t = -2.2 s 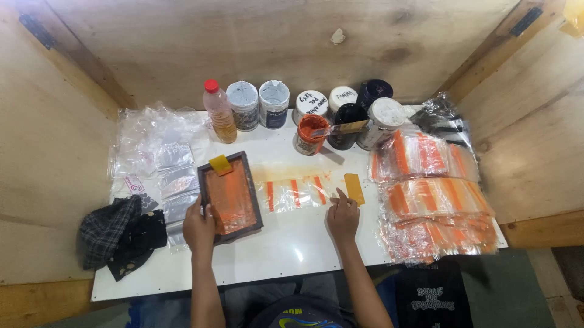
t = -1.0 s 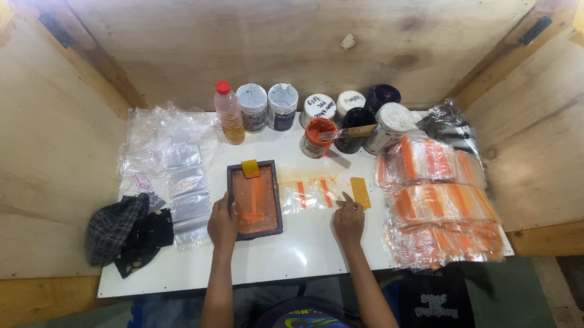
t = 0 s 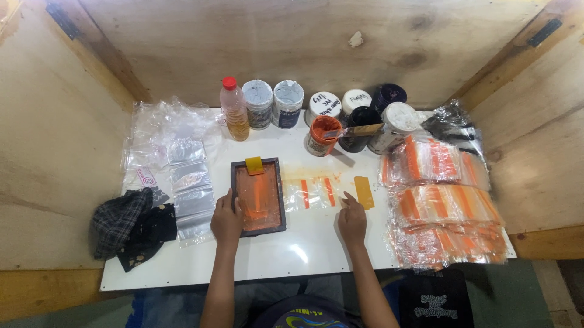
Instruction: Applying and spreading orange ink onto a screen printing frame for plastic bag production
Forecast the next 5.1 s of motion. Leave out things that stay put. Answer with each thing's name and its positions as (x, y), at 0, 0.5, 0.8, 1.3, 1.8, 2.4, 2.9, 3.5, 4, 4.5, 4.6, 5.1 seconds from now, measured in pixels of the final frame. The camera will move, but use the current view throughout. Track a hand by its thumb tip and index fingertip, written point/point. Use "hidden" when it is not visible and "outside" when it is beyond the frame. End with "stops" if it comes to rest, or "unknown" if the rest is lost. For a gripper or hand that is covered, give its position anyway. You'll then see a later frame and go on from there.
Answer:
small yellow squeegee: (255, 165) (255, 165) (251, 167) (252, 188) (257, 218) (255, 172) (260, 214) (249, 171) (253, 201) (258, 191) (260, 178) (262, 192)
left hand: (236, 200)/(231, 191) (232, 202)/(230, 192) (232, 203)/(232, 191) (232, 203)/(232, 190) (232, 204)/(232, 190) (233, 205)/(233, 190) (233, 204)/(233, 190) (233, 204)/(232, 190) (233, 204)/(233, 190) (233, 202)/(235, 190) (238, 211)/(235, 192) (227, 219)/(234, 197)
right hand: (347, 208)/(344, 194) (286, 173)/(281, 160) (255, 167)/(250, 157) (255, 194)/(254, 190) (262, 223)/(260, 217) (259, 173)/(256, 171) (263, 220)/(261, 213) (253, 172)/(250, 169) (264, 217)/(254, 200) (260, 200)/(257, 191) (264, 181)/(263, 178) (264, 196)/(263, 191)

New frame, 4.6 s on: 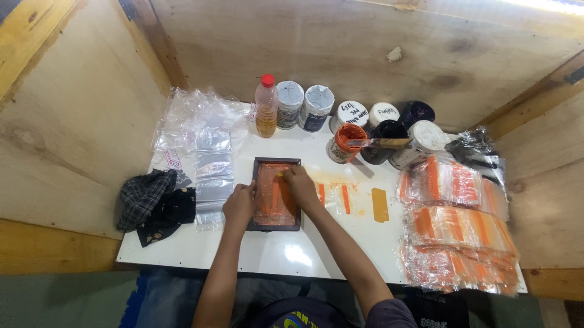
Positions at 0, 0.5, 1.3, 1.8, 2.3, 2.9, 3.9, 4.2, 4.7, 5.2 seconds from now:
small yellow squeegee: (282, 174) (281, 188) (269, 216) (273, 184) (275, 167) (271, 208) (266, 194) (272, 213) (277, 168) (280, 178)
left hand: (255, 203)/(254, 185) (243, 209)/(252, 190) (247, 203)/(254, 186) (249, 200)/(255, 191) (249, 196)/(258, 182) (246, 200)/(255, 179) (249, 195)/(258, 177) stops
right hand: (285, 178)/(284, 175) (282, 193)/(282, 188) (272, 223)/(271, 214) (280, 183)/(276, 179) (277, 170)/(277, 168) (277, 213)/(273, 206) (266, 201)/(265, 195) (274, 220)/(273, 211) (281, 171)/(279, 167) (283, 184)/(279, 178)

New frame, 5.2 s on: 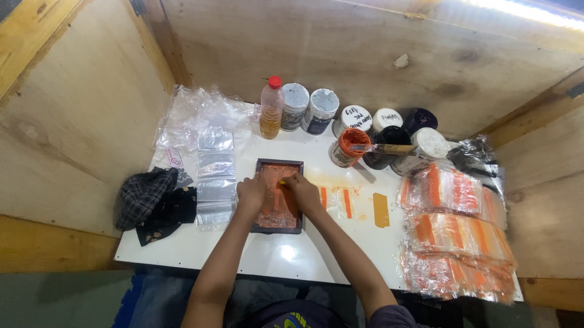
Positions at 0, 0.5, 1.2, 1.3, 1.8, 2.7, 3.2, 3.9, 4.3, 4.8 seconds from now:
small yellow squeegee: (284, 181) (290, 168) (282, 206) (282, 199) (285, 171) (291, 173) (278, 185) (283, 183) (278, 180) (273, 208)
right hand: (287, 187)/(283, 181) (294, 171)/(291, 167) (283, 213)/(282, 203) (282, 208)/(281, 199) (292, 175)/(288, 171) (292, 175)/(290, 173) (282, 191)/(278, 185) (291, 189)/(283, 184) (280, 188)/(278, 180) (275, 215)/(272, 205)

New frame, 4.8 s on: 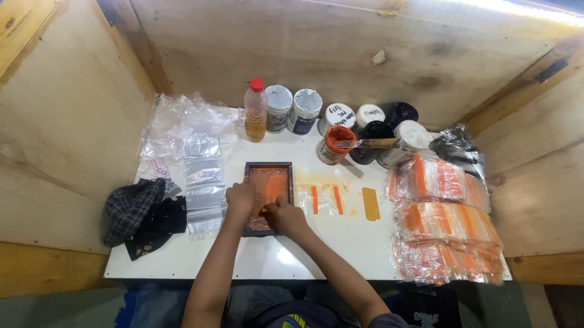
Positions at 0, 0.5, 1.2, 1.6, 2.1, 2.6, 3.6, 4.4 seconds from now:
small yellow squeegee: (266, 210) (259, 179) (264, 200) (270, 186) (267, 213) (266, 170) (277, 173) (263, 210)
left hand: (245, 197)/(248, 186) (245, 197)/(249, 188) (250, 206)/(250, 179) (244, 209)/(247, 182) (244, 211)/(244, 184) (246, 220)/(246, 196) stops
right hand: (268, 217)/(264, 208) (265, 185)/(262, 178) (267, 208)/(264, 202) (274, 194)/(268, 186) (270, 218)/(267, 209) (273, 173)/(266, 169) (283, 183)/(278, 174) (273, 222)/(266, 208)

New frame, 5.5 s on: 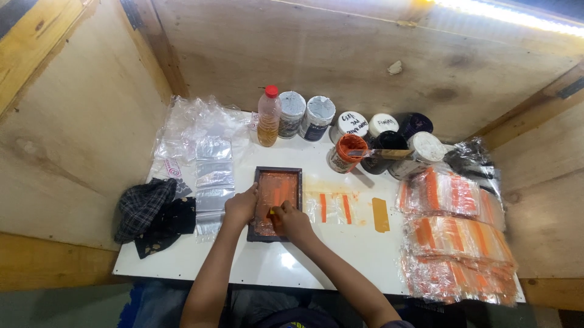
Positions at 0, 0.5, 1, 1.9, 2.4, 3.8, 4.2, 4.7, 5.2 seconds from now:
small yellow squeegee: (272, 212) (273, 179) (269, 207) (280, 183) (279, 214) (273, 214) (273, 180) (272, 197) (270, 220)
left hand: (250, 218)/(254, 188) (253, 208)/(254, 188) (253, 202)/(254, 188) (248, 215)/(252, 189) (252, 209)/(253, 185) (250, 211)/(252, 185) (252, 216)/(252, 187) (249, 211)/(252, 186) (248, 216)/(252, 187)
right hand: (281, 222)/(273, 210) (282, 186)/(274, 180) (276, 220)/(269, 205) (285, 189)/(282, 182) (280, 219)/(279, 212) (276, 222)/(274, 212) (281, 186)/(274, 180) (279, 203)/(274, 196) (274, 230)/(273, 219)

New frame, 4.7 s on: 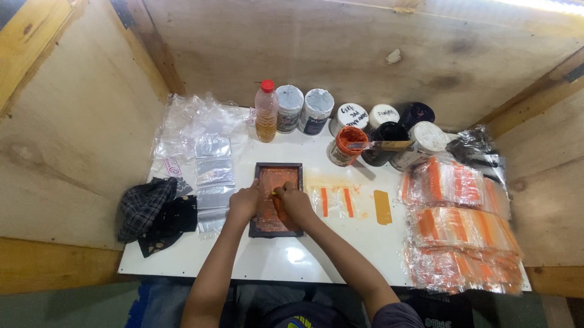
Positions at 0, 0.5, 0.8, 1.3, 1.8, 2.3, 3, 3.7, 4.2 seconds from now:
small yellow squeegee: (275, 193) (273, 216) (284, 186) (277, 168) (281, 168) (281, 168) (281, 168) (281, 168) (264, 165)
left hand: (252, 209)/(254, 183) (251, 214)/(254, 184) (252, 213)/(254, 184) (256, 201)/(254, 183) (251, 216)/(254, 185) (260, 216)/(255, 197) (264, 203)/(255, 194) (259, 203)/(253, 196) (249, 206)/(242, 199)
right hand: (282, 199)/(277, 193) (278, 226)/(276, 216) (284, 188)/(283, 184) (283, 167)/(278, 161) (321, 176)/(308, 165) (369, 197)/(362, 186) (362, 194)/(360, 187) (364, 193)/(362, 193) (369, 193)/(366, 193)

